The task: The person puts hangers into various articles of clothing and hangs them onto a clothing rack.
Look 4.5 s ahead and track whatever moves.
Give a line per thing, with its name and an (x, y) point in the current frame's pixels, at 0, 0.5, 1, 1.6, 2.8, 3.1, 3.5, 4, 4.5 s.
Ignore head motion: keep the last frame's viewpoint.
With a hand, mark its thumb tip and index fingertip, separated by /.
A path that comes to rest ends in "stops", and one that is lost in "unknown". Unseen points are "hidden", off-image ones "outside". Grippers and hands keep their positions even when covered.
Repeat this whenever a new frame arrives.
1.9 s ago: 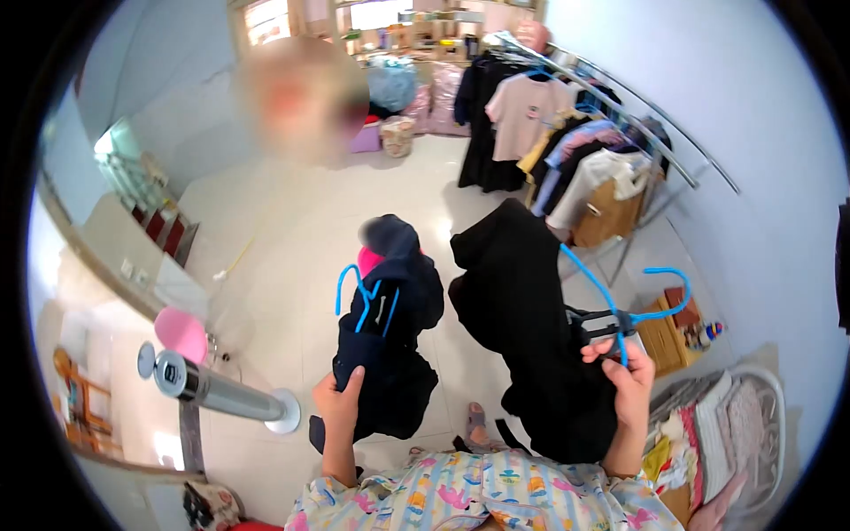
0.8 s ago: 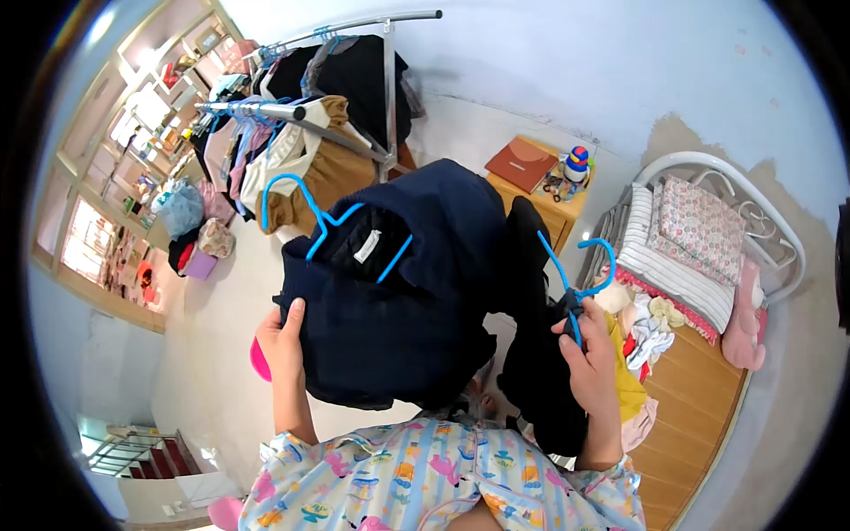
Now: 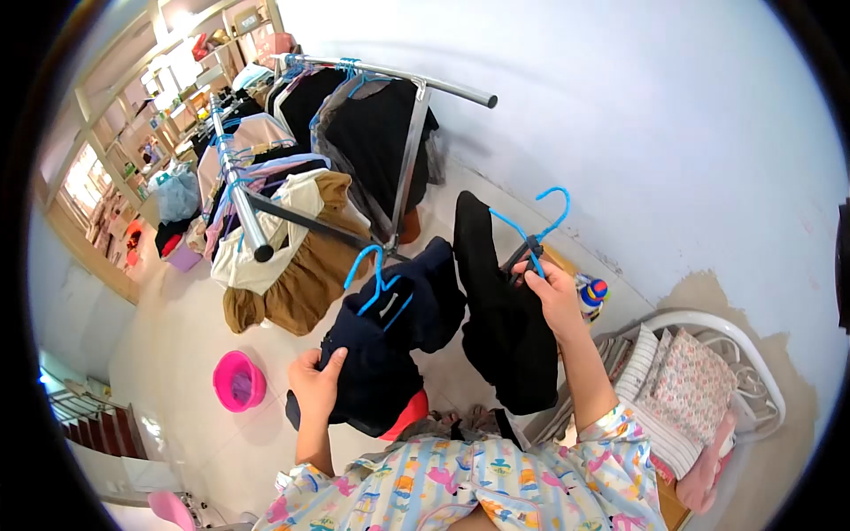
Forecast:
black garment on blue hanger: (507, 312) (508, 221) (489, 146) (415, 98) (399, 114) (399, 114) (399, 114) (399, 114) (328, 111)
navy collared shirt on blue hanger: (385, 339) (449, 227) (429, 149) (417, 117) (499, 111) (496, 103) (439, 66) (408, 87) (392, 102)
left hand: (339, 350)/(318, 374) (377, 258)/(359, 282) (377, 196)/(364, 210) (375, 163)/(361, 173) (460, 143)/(446, 134) (418, 135)/(417, 134) (380, 115)/(372, 109) (382, 101)/(377, 98) (354, 94)/(348, 92)
right hand: (527, 274)/(518, 271) (502, 181)/(494, 181) (469, 106)/(464, 108) (421, 77)/(419, 78) (518, 124)/(518, 118) (504, 110)/(506, 105) (452, 73)/(452, 68) (422, 65)/(417, 65) (438, 61)/(438, 70)

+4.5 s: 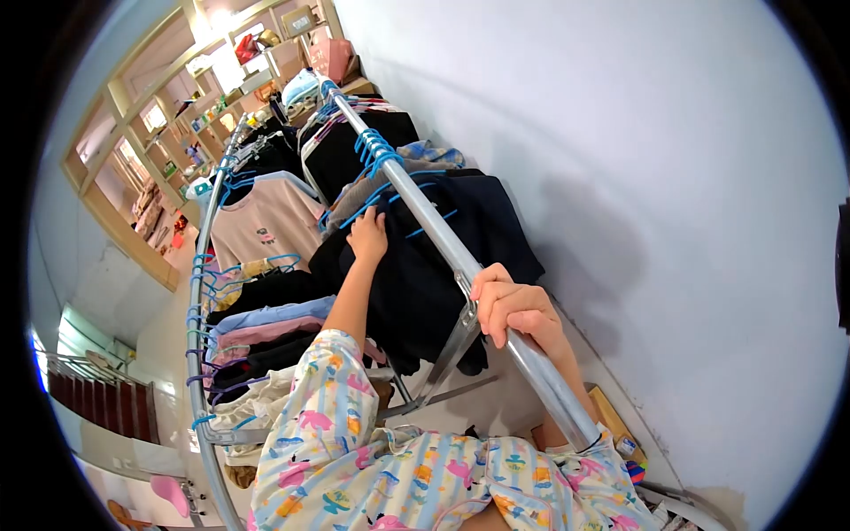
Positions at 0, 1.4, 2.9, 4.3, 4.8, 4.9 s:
black garment on blue hanger: (335, 259) (224, 357) stops
navy collared shirt on blue hanger: (432, 272) (289, 346) stops
left hand: (383, 216)/(375, 208) outside unknown
right hand: (514, 324)/(507, 342) outside outside unknown

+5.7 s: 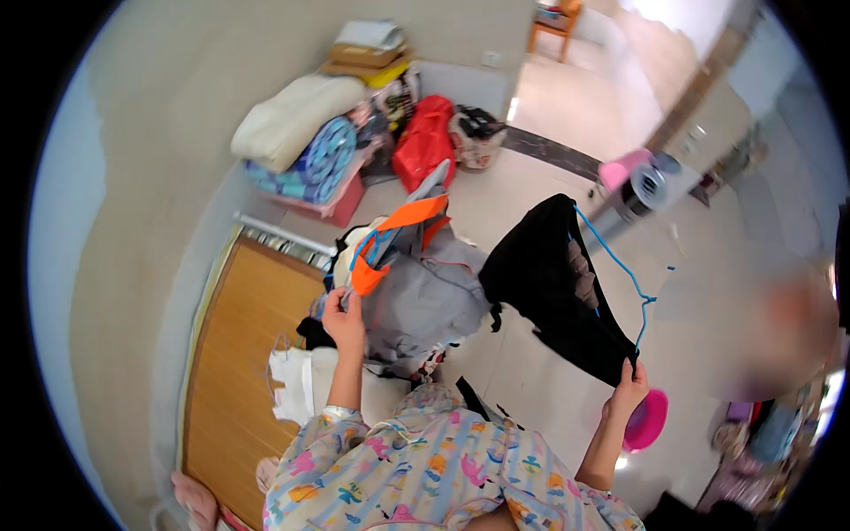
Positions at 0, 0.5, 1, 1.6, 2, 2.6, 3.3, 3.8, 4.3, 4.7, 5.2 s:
black long-sleeved top on blue hanger: (555, 285) (667, 440) outside outside outside hidden hidden hidden hidden hidden hidden
gray jacket with orange collar on hanger: (418, 279) (558, 316) (596, 424) (554, 510) outside outside outside outside outside outside outside
left hand: (354, 292)/(351, 292) (596, 359)/(590, 355) (632, 437)/(626, 433) outside outside unknown
right hand: (628, 360)/(629, 354) (657, 480)/(657, 478) outside outside outside unknown

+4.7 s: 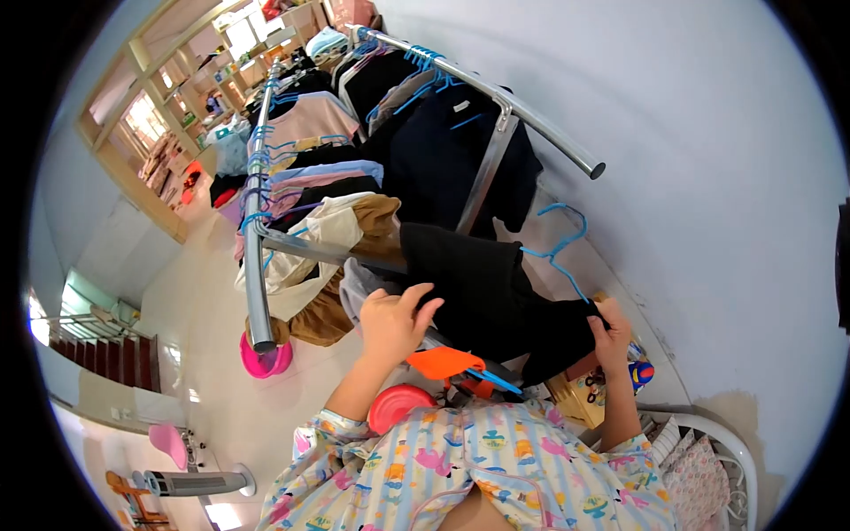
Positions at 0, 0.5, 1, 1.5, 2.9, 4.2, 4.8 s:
black long-sleeved top on blue hanger: (498, 299) (555, 296) (573, 204) (492, 161) (435, 162) (435, 162) hidden
gray jacket with orange collar on hanger: (436, 361) (452, 345) (466, 302) (463, 287) (576, 216) (480, 201) (480, 201)
left hand: (438, 301)/(428, 290) (429, 240)/(417, 249) (474, 172)/(461, 184) (470, 166)/(459, 174) (483, 153)/(480, 144) (406, 261)/(384, 242) outside
right hand: (591, 315)/(590, 307) (626, 310)/(626, 306) (618, 184)/(615, 180) (543, 126)/(538, 126) (624, 128)/(614, 114) (480, 237)/(474, 227) outside

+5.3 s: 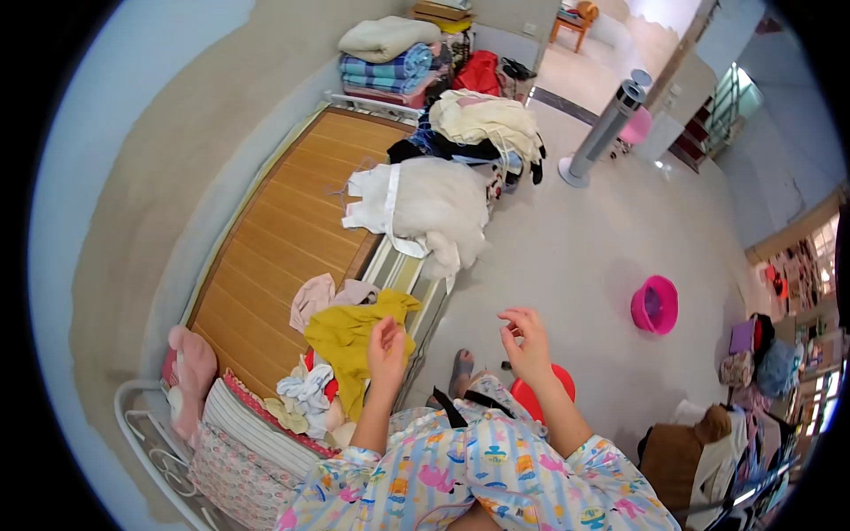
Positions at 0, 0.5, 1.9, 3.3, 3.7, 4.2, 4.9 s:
cream strappy top on pale blue hanger: (485, 122) (485, 122) (488, 119) (522, 99) (525, 131) (527, 127) (593, 129)
beige top on bright blue hanger: hidden (448, 116) (448, 116) (448, 116) (474, 122) (477, 128) (535, 100)
left hand: (401, 332)/(392, 315) (509, 191)/(503, 185) (468, 95)/(466, 97) (517, 45)/(515, 43) (457, 102)/(454, 105) (452, 107)/(449, 111) (539, 63)/(537, 64)
right hand: (506, 329)/(502, 316) (580, 204)/(577, 198) (527, 98)/(525, 98) (558, 42)/(555, 37) (551, 69)/(548, 67) (558, 70)/(556, 70) (633, 100)/(632, 103)

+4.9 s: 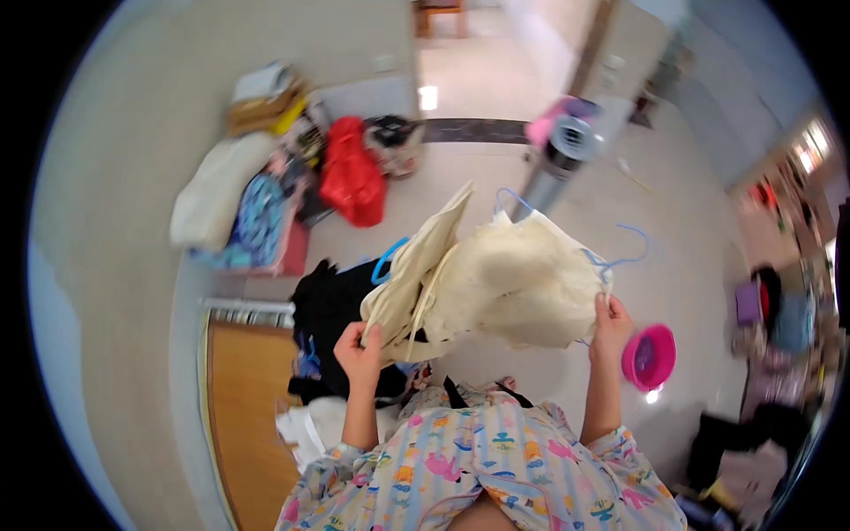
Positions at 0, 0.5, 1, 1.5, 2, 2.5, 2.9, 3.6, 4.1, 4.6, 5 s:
cream strappy top on pale blue hanger: (525, 281) (667, 414) outside outside outside outside outside hidden hidden outside outside
beige top on bright blue hanger: (414, 279) (588, 317) (681, 452) (691, 525) (723, 516) (731, 517) (730, 510) (724, 500) (735, 498) (748, 490) (752, 478)
left hand: (373, 327)/(372, 330) (545, 321)/(540, 320) (683, 430)/(678, 428) (710, 499)/(707, 497) (738, 492)/(737, 489) (743, 495)/(742, 492) (747, 485)/(746, 483) (744, 486)/(744, 485) (756, 475)/(755, 472) (765, 461)/(765, 458) (771, 450)/(771, 448)
right hand: (599, 297)/(597, 294) (649, 461)/(657, 452) outside outside unknown

